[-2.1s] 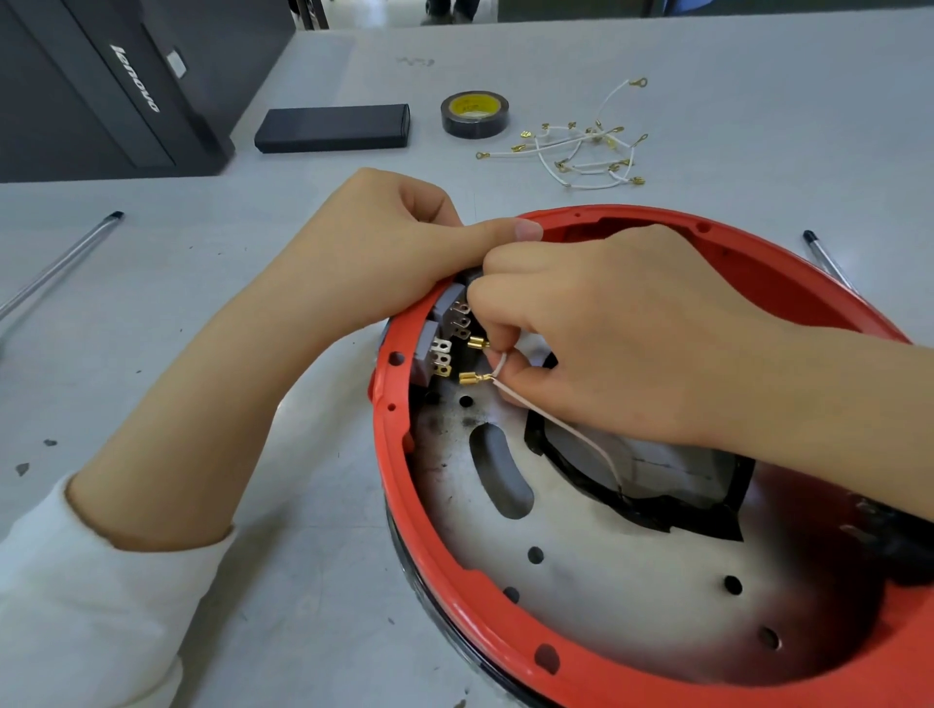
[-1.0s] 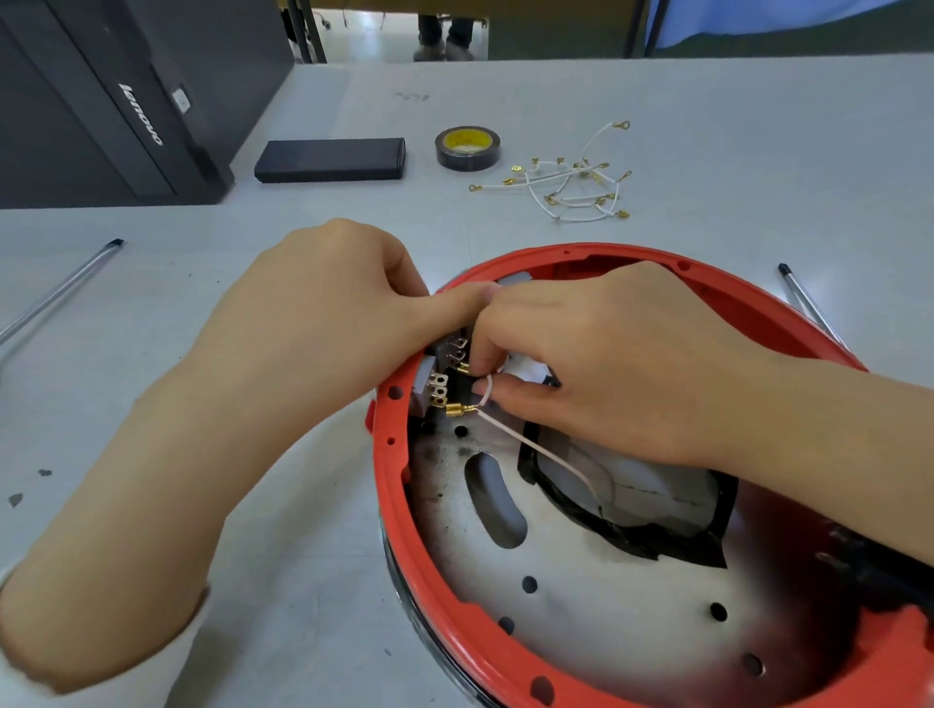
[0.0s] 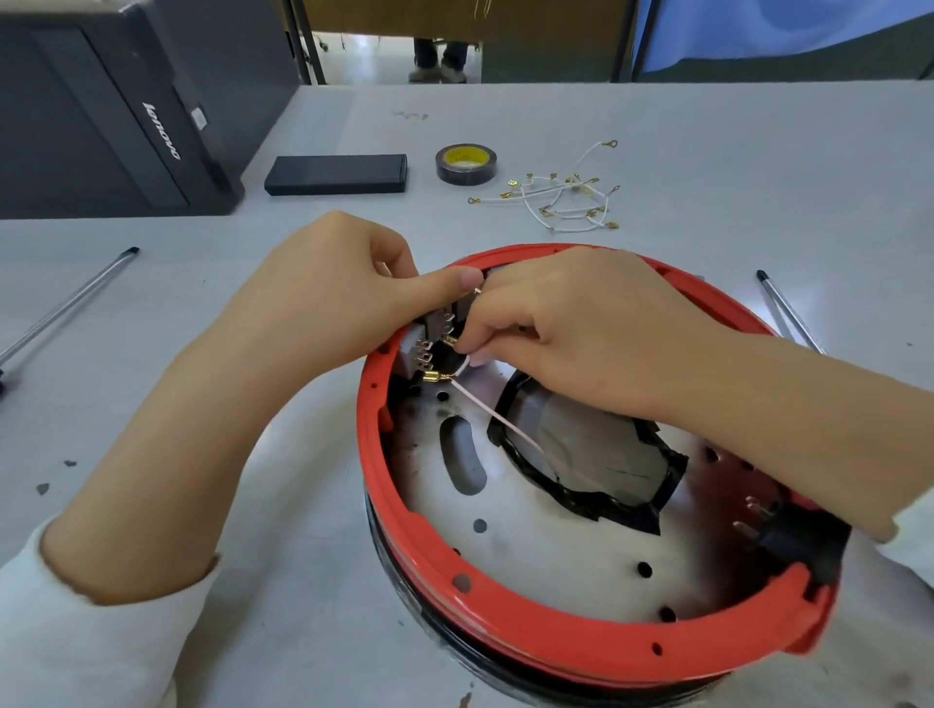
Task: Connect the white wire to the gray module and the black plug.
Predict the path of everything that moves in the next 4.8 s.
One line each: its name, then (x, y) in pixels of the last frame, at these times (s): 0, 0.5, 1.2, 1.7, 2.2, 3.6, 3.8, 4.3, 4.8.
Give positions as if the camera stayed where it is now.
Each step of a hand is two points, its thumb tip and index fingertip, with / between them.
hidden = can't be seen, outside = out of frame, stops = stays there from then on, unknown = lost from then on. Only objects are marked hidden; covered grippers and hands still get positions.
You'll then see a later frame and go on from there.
long white wire with chained brass connectors: (454, 381) (447, 378) (450, 379) (445, 375) (449, 378) (442, 379) (443, 379) (441, 371) (436, 368)
left hand: (482, 264)/(401, 318) (478, 256)/(413, 324) stops
right hand: (467, 345)/(452, 352) (463, 342)/(458, 346) (483, 342)/(488, 354) (449, 340)/(434, 353) (440, 370)/(414, 378) (439, 385)/(460, 379) (441, 387)/(460, 377) (439, 380)/(462, 369) (438, 376)/(461, 370)

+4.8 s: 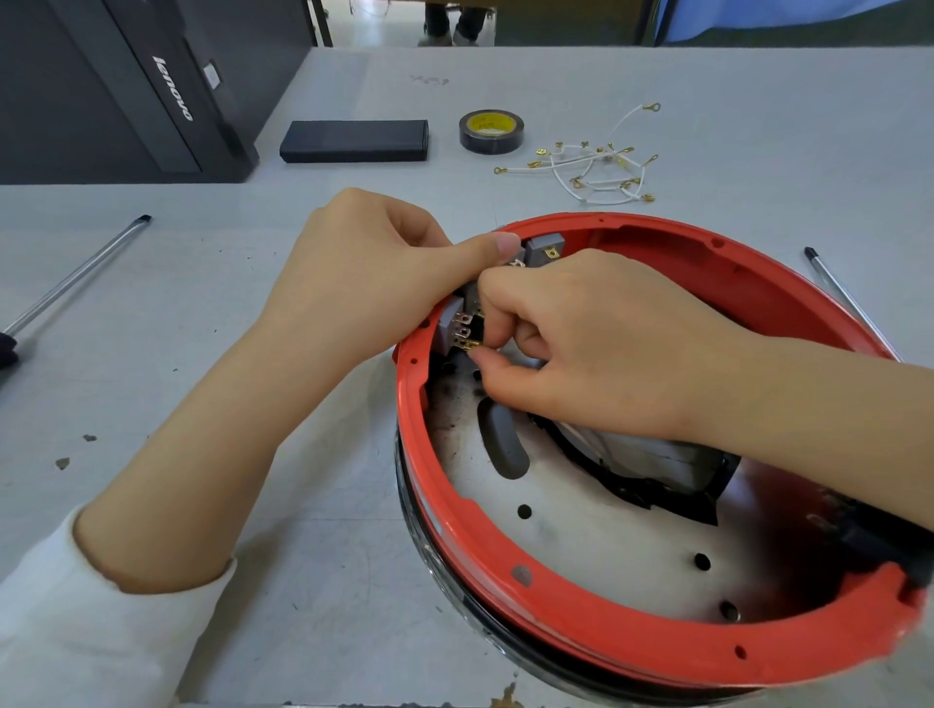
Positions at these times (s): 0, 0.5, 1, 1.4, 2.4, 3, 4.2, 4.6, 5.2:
left hand: (527, 226)/(456, 297) (524, 226)/(456, 298) (499, 231)/(426, 310) (496, 227)/(420, 319) (490, 237)/(407, 319) (489, 245)/(422, 328) (489, 250)/(410, 323) (493, 250)/(409, 321) (491, 247)/(430, 333)
right hand: (477, 355)/(504, 349) (498, 346)/(494, 342) (501, 346)/(492, 355) (497, 339)/(493, 354) (497, 331)/(495, 357) (493, 342)/(492, 351) (470, 354)/(494, 362) (466, 351)/(486, 357) (487, 343)/(476, 353)

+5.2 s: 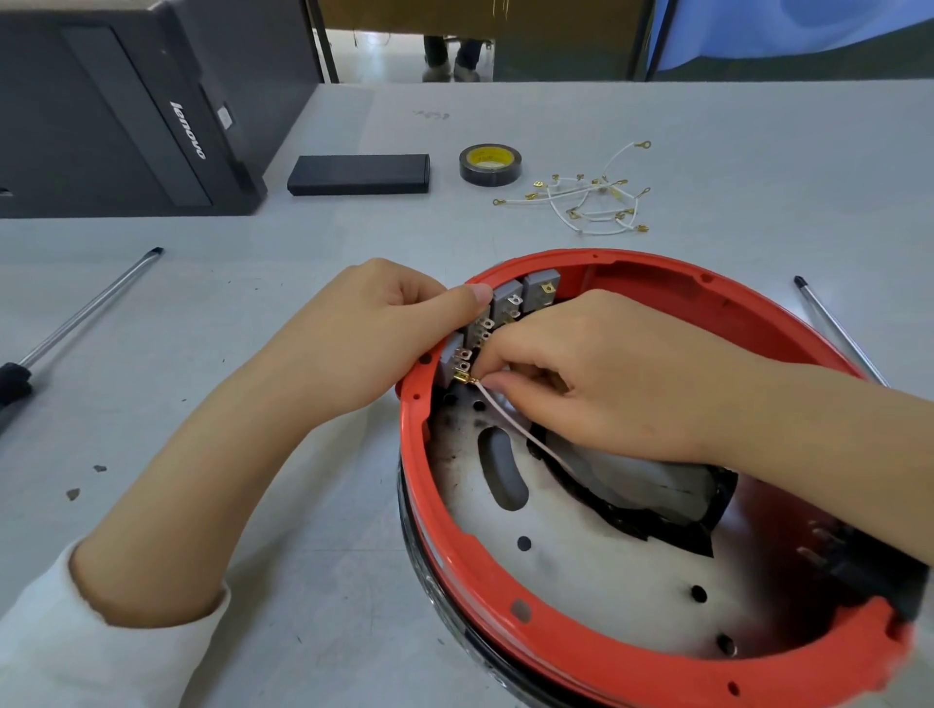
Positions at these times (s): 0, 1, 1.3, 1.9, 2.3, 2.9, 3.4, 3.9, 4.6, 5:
round red-rimmed appliance base: (649, 483) (652, 446) (655, 445) (649, 435) (651, 435) (654, 431) (649, 437) (629, 439) (614, 449) (623, 449)
long white wire with chained brass connectors: (477, 384) (496, 357) stops
tangle of white wires with brass terminals: (588, 201) (588, 201) (564, 198) (587, 214) (566, 209) (566, 213) (565, 239) (595, 220) (621, 146) (562, 215)
left hand: (490, 283)/(431, 367) (547, 258)/(568, 254) (539, 259)/(558, 244) (539, 262)/(555, 246) (537, 261)/(559, 246) (539, 262)/(556, 243) (537, 262)/(556, 245) (529, 263)/(547, 249) (522, 263)/(534, 251) (526, 258)/(545, 250)
right hand: (486, 375)/(475, 384) (608, 188)/(599, 204) (568, 235)/(566, 191) (565, 206)/(558, 188) (559, 245)/(541, 222) (567, 222)/(555, 189) (559, 254)/(530, 227) (635, 198)/(608, 205) (660, 144)/(628, 141) (589, 234)/(576, 220)

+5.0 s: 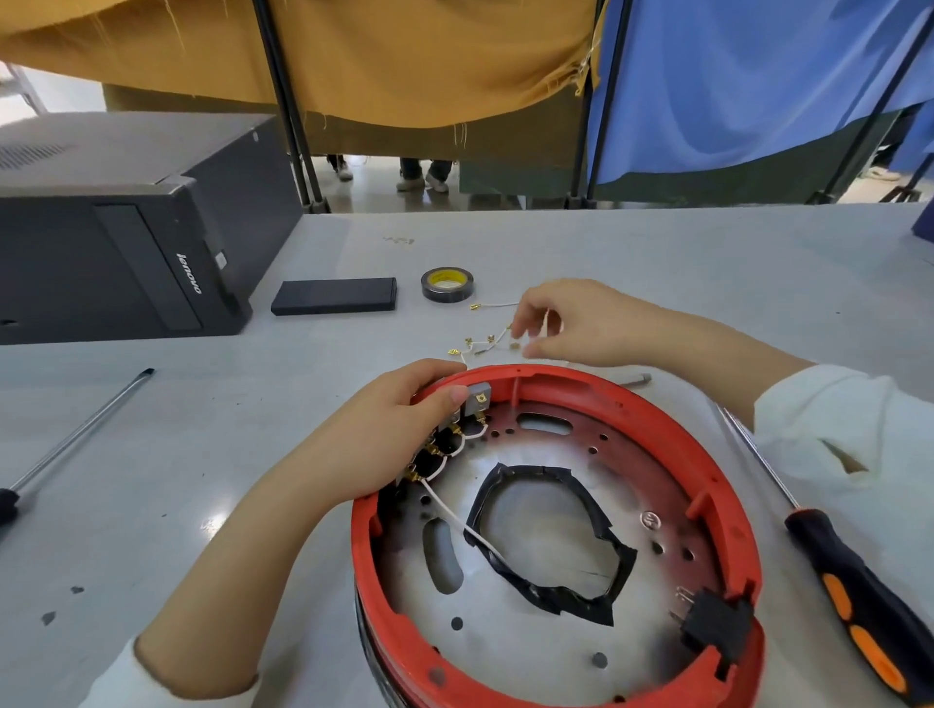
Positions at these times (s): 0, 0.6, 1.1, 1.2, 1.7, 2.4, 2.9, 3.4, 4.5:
round red-rimmed appliance base: (555, 537) (522, 552) (520, 551) (522, 551) (517, 552) (511, 539) (511, 539) (511, 539) (502, 538)
short white wire with ring terminal: hidden (566, 361) (574, 362) (585, 353) (585, 348) (479, 386) (484, 371) (481, 369) (534, 413)
left hand: (465, 378)/(483, 369) (455, 391)/(481, 383) (454, 388)/(480, 380) (454, 388)/(480, 380) (455, 387)/(479, 379) (478, 379)/(490, 350) (469, 373)/(478, 330) (461, 372)/(467, 365) (437, 395)/(473, 366)
right hand: (523, 349)/(511, 338) (590, 362)/(568, 357) (586, 352)/(582, 360) (592, 346)/(586, 351) (579, 339)/(563, 341) (514, 408)/(478, 380) (528, 405)/(498, 374) (526, 412)/(489, 371) (521, 381)/(508, 380)

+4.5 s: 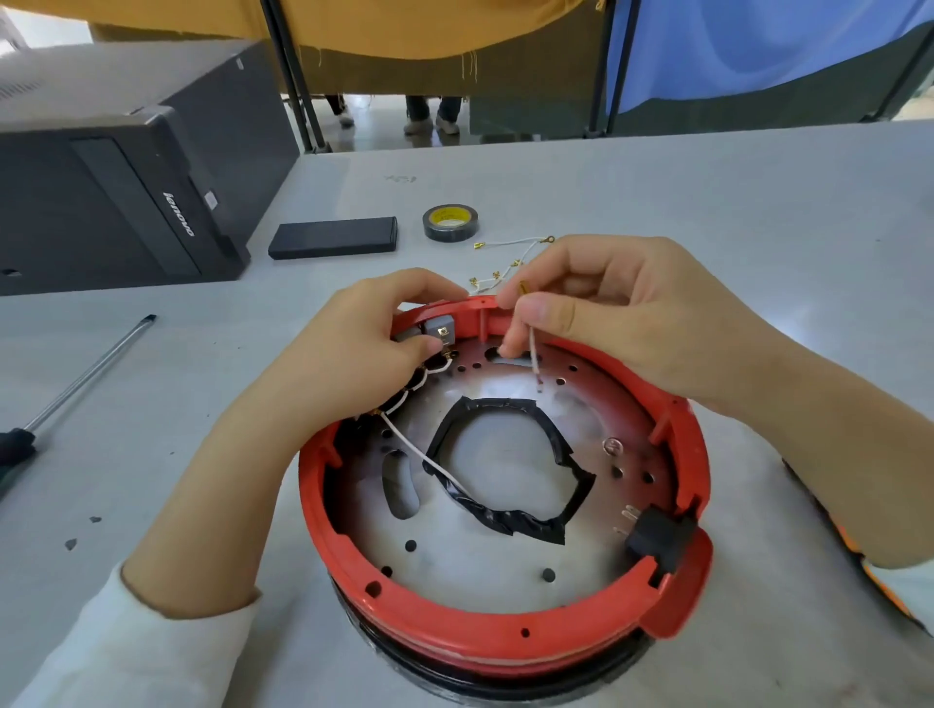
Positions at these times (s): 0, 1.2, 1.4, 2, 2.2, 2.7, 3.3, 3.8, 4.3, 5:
round red-rimmed appliance base: (504, 474) (532, 534) (536, 509) (559, 529) (561, 515) (561, 492) stops
short white wire with ring terminal: (533, 343) (453, 324) (443, 322) (493, 376) (495, 373) (493, 355) (513, 378) (507, 379) (502, 382) (498, 386)
left hand: (436, 332)/(472, 300) (461, 362)/(476, 264) (418, 356)/(421, 259) (454, 358)/(495, 298) (455, 360)/(496, 304) (445, 342)/(481, 307) stops
right hand: (519, 309)/(504, 308) (458, 366)/(442, 345) (432, 346)/(415, 328) (489, 370)/(485, 385) (486, 366)/(488, 382) (484, 350)/(487, 362) (472, 362)/(481, 365) (469, 367)/(476, 368) (456, 363)/(477, 364) (456, 364)/(477, 376)

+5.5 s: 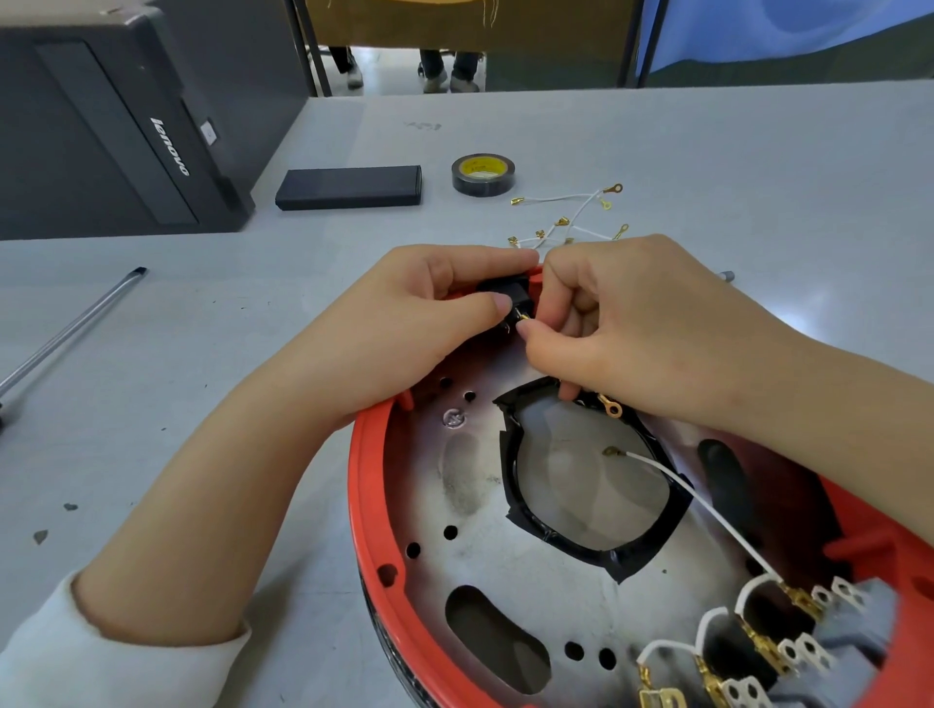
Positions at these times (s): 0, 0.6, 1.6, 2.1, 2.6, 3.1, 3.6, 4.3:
short white wire with ring terminal: (568, 363) (565, 362) (561, 365) (548, 371) (558, 371) (554, 361) (547, 377) (558, 363)
right hand: (520, 332)/(542, 344) (516, 330)/(536, 340) (513, 327)/(538, 338) (517, 332)/(534, 346) (521, 326)/(535, 342) (513, 319)/(533, 335) (505, 338)/(527, 360) (504, 337)/(528, 370)

